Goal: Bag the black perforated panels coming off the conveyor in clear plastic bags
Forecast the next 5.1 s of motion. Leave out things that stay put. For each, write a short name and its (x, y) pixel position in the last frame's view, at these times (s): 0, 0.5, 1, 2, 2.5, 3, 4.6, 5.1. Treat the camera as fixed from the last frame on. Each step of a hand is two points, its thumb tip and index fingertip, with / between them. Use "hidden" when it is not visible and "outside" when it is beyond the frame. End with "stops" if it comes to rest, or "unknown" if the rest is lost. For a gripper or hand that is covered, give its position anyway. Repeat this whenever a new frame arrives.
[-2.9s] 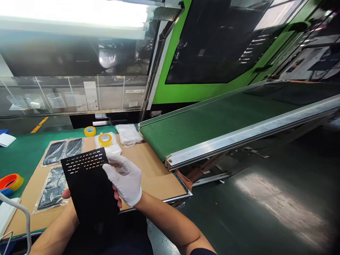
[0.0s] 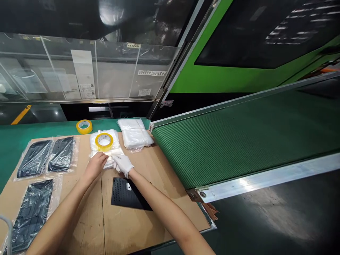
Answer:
black perforated panel: (130, 194) (130, 194) (130, 194) (118, 165) (113, 160) (112, 154) (89, 156) (113, 175)
clear plastic bag: (106, 151) (107, 151) (107, 153) (106, 155) (105, 154) (105, 152) (86, 181) (112, 219)
left hand: (107, 159)/(109, 160) (105, 152)/(104, 153) (100, 161)/(104, 159) (100, 160)/(102, 159) (94, 164)/(102, 154) (104, 158)/(107, 153) (80, 199)/(89, 185) outside/(101, 218)

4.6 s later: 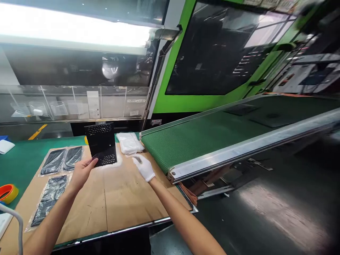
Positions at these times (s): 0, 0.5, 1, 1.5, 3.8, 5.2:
black perforated panel: (101, 145) (115, 152) (107, 158) (105, 167) (54, 192) (37, 203)
clear plastic bag: (102, 147) (115, 155) (107, 161) (105, 167) (57, 194) (40, 203)
left hand: (98, 159)/(101, 160) (104, 176)/(109, 170) (97, 165)/(103, 166) (90, 160)/(98, 158) (57, 207)/(48, 195) (50, 209)/(40, 200)

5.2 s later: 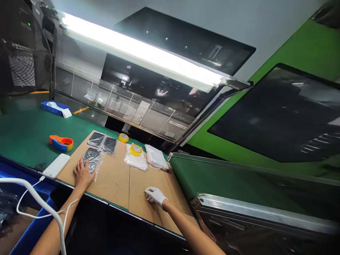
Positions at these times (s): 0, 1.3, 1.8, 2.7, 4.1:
left hand: (92, 170)/(88, 160) (104, 173)/(102, 163) (114, 183)/(115, 175) (118, 187)/(121, 188) (151, 176)/(146, 176)
right hand: (141, 191)/(143, 194) (152, 180)/(152, 179) (140, 196)/(140, 196) (122, 197)/(120, 192) (182, 179)/(154, 166)

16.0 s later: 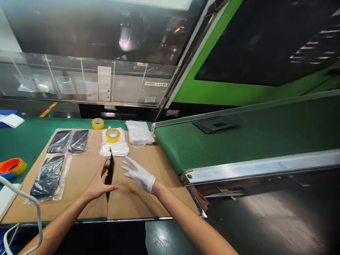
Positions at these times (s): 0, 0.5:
black perforated panel: (110, 174) (142, 162)
left hand: (118, 186)/(111, 162) (120, 155)/(119, 148)
right hand: (124, 177)/(122, 158) (141, 177)/(149, 161)

